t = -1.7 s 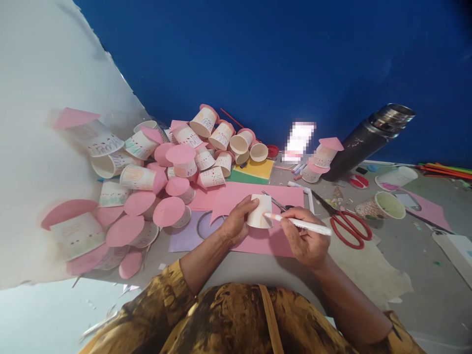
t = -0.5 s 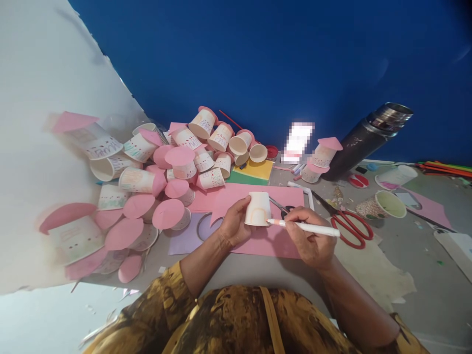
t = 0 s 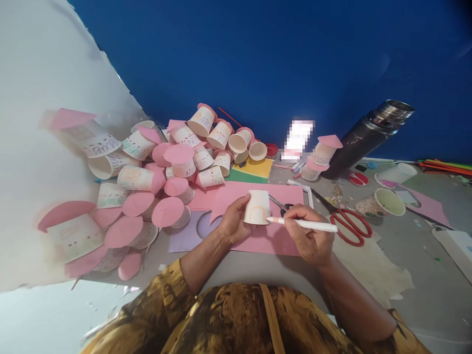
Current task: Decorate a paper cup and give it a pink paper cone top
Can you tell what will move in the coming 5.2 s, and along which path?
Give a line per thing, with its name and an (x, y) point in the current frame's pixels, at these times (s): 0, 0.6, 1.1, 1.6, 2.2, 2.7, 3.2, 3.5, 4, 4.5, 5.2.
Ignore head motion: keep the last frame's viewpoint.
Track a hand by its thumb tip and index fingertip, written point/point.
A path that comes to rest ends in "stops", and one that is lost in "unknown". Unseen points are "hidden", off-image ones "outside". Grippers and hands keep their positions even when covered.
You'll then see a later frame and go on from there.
white marker with peach tip: (303, 224) (294, 226) (292, 226) (297, 223) (303, 221) (299, 224) (298, 224) (295, 229) (295, 228) (303, 225) (305, 231)
left hand: (251, 194)/(263, 196) (252, 195)/(254, 198) (255, 197)/(257, 199) (255, 196)/(258, 197) (253, 196)/(263, 197) (256, 198)/(259, 199) (258, 199)/(261, 201) (258, 199)/(260, 201) (259, 199)/(261, 202) (255, 197)/(260, 200) (253, 196)/(262, 199)

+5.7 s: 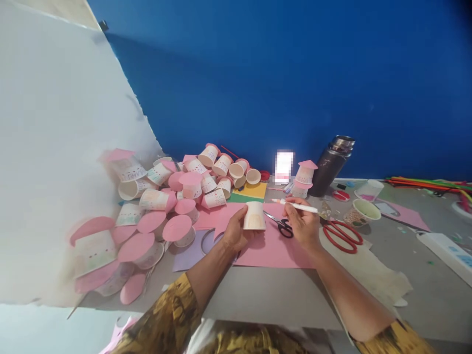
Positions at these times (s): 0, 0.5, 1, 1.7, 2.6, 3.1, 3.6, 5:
white paper cup: (254, 216) (252, 213) (249, 206) (245, 205) (248, 205) (252, 209) (254, 213) (248, 211)
white marker with peach tip: (296, 206) (273, 221) (264, 231) (264, 231) (264, 231) (264, 231) (264, 231) (278, 220)
white marker with purple tip: hidden hidden hidden (302, 210) (303, 204) (294, 206) (293, 212) hidden
left hand: (248, 205)/(258, 207) (242, 201)/(251, 203) (248, 198)/(245, 196) (242, 198)/(243, 196) (242, 198)/(248, 198) (245, 198)/(256, 202) (249, 202)/(254, 204) (242, 198)/(251, 202)
right hand: (287, 204)/(285, 204) (280, 217)/(269, 207) (295, 205)/(285, 199) (301, 213)/(305, 209) (301, 211)/(299, 202) (291, 201)/(290, 206) (287, 211)/(287, 212) (276, 220)/(270, 217)

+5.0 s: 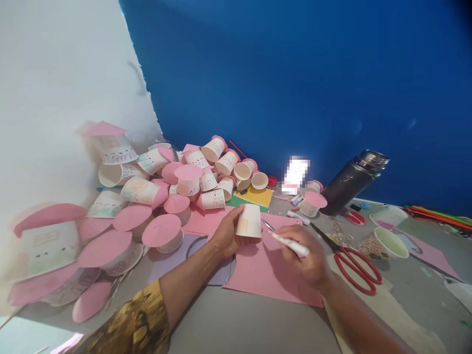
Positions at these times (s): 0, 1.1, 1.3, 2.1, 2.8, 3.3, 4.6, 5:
white paper cup: (249, 222) (261, 237) stops
white marker with peach tip: (291, 245) (308, 244) (307, 244) (304, 248) (311, 243) (315, 244) (312, 251) (307, 256)
left hand: (244, 205)/(255, 211) (259, 219)/(267, 224) (260, 220)/(269, 224) (258, 220)/(265, 224) (259, 220)/(272, 224) stops
right hand: (283, 240)/(278, 236) (295, 240)/(293, 240) (295, 239)/(293, 239) (291, 245)/(290, 247) (298, 239)/(296, 240) (301, 239)/(300, 240) (297, 247)/(296, 249) (293, 253)/(292, 253)

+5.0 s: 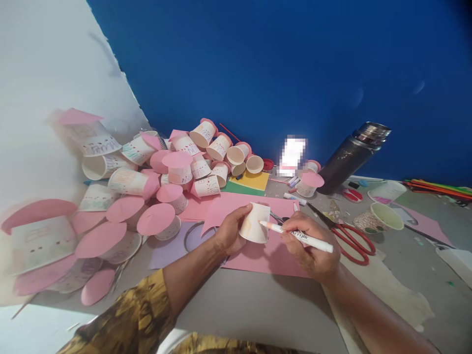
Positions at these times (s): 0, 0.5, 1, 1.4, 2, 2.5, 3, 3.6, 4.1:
white paper cup: (255, 223) (254, 222) (256, 224) (256, 223) (256, 224) (257, 224) (267, 237) (268, 225) (266, 227)
white marker with peach tip: (297, 236) (306, 230) (302, 234) (309, 230) (304, 233) (320, 222) (296, 214) (317, 203) (315, 205)
left hand: (253, 204)/(267, 205) (251, 203)/(267, 205) (255, 207)/(267, 205) (252, 205)/(267, 204) (254, 206)/(268, 206) (256, 206)/(268, 205) (271, 220)/(275, 212) (264, 217)/(276, 216) (262, 219)/(270, 221)
right hand: (286, 233)/(284, 234) (292, 226)/(292, 230) (289, 229)/(288, 231) (295, 225)/(295, 228) (291, 229)/(290, 232) (301, 216)/(296, 206) (278, 221)/(278, 207) (309, 205)/(297, 192) (304, 208)/(296, 197)

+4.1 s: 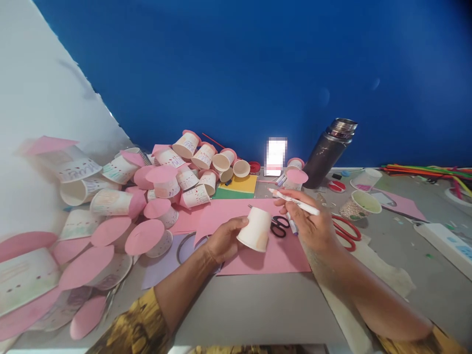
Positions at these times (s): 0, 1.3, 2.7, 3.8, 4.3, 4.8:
white paper cup: (255, 229) (245, 220) (248, 225) stops
white marker with peach tip: (296, 202) (305, 202) (286, 212) (299, 230) stops
left hand: (250, 221)/(259, 222) (233, 204)/(232, 205) (238, 207)/(237, 216) stops
right hand: (286, 206)/(279, 196) (302, 198)/(291, 201) (274, 237)/(272, 203) (282, 234)/(276, 226) stops

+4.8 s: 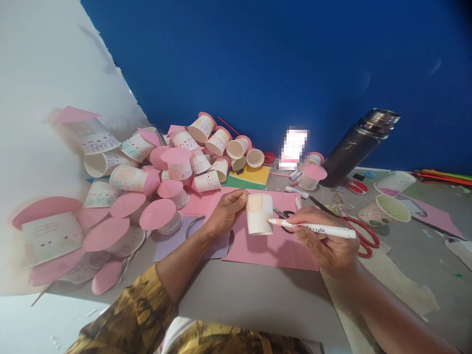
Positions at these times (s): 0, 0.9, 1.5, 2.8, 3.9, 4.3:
white marker with peach tip: (313, 228) (312, 230) (317, 224) (326, 226) (326, 225) (321, 228)
right hand: (294, 228)/(287, 222) (294, 230)/(288, 226) (299, 222)/(292, 219) (305, 227)/(299, 224) (304, 224)/(300, 220) (300, 226)/(295, 224)

